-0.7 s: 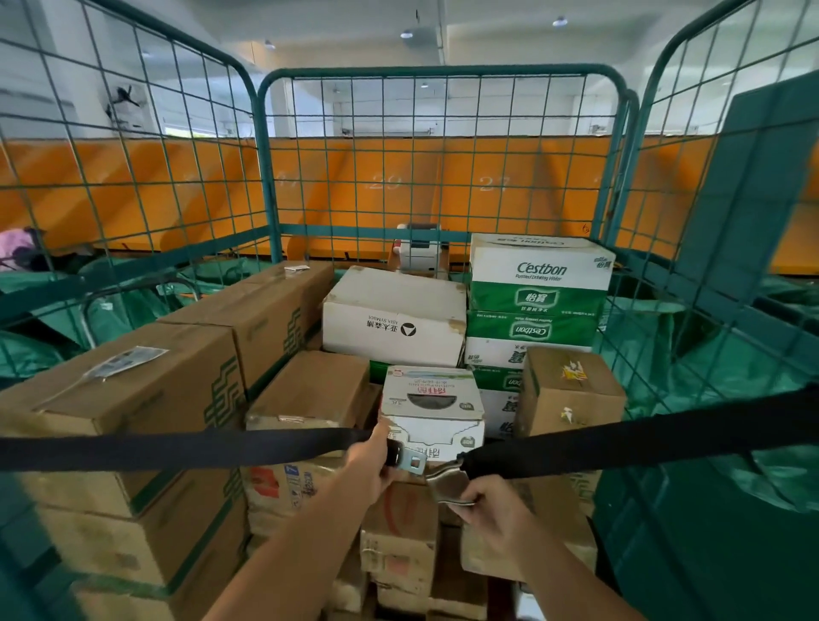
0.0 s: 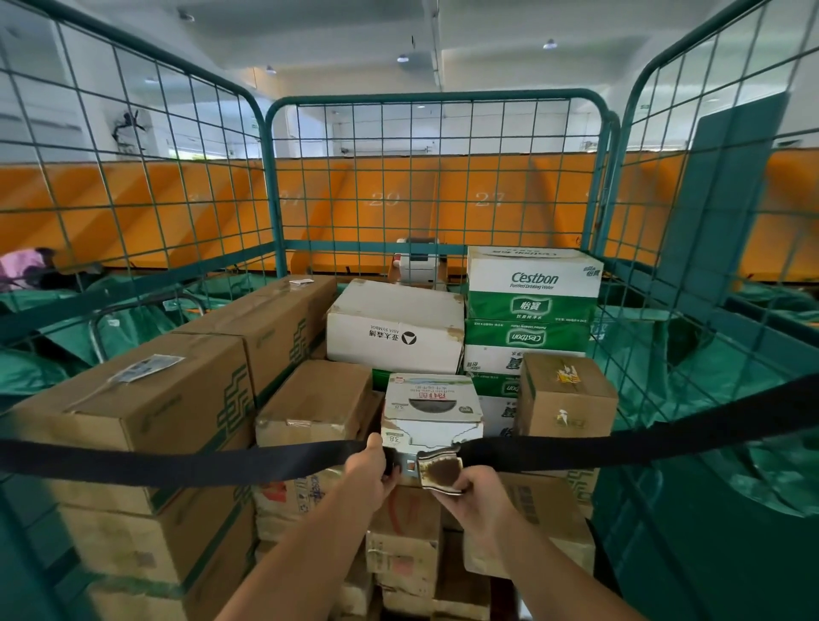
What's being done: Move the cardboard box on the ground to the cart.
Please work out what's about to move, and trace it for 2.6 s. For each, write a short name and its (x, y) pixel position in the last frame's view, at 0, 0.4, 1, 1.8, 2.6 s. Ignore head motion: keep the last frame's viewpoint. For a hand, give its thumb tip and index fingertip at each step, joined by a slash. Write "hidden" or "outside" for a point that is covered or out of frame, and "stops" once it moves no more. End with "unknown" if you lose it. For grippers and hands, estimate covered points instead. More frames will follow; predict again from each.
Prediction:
black strap with flat metal tongue: (218, 467) (207, 465) (194, 462) (200, 470) (186, 494)
black strap with metal latch buckle: (614, 449) (614, 444) (603, 440) (614, 431) (643, 458)
left hand: (382, 441)/(384, 458) (379, 452)/(385, 476) (381, 456)/(395, 467) (397, 485)/(405, 493) (374, 508)/(372, 573)
right hand: (449, 494)/(436, 473) (439, 509)/(424, 486) (429, 507)/(429, 489) (447, 538)/(438, 517) (433, 525)/(432, 549)

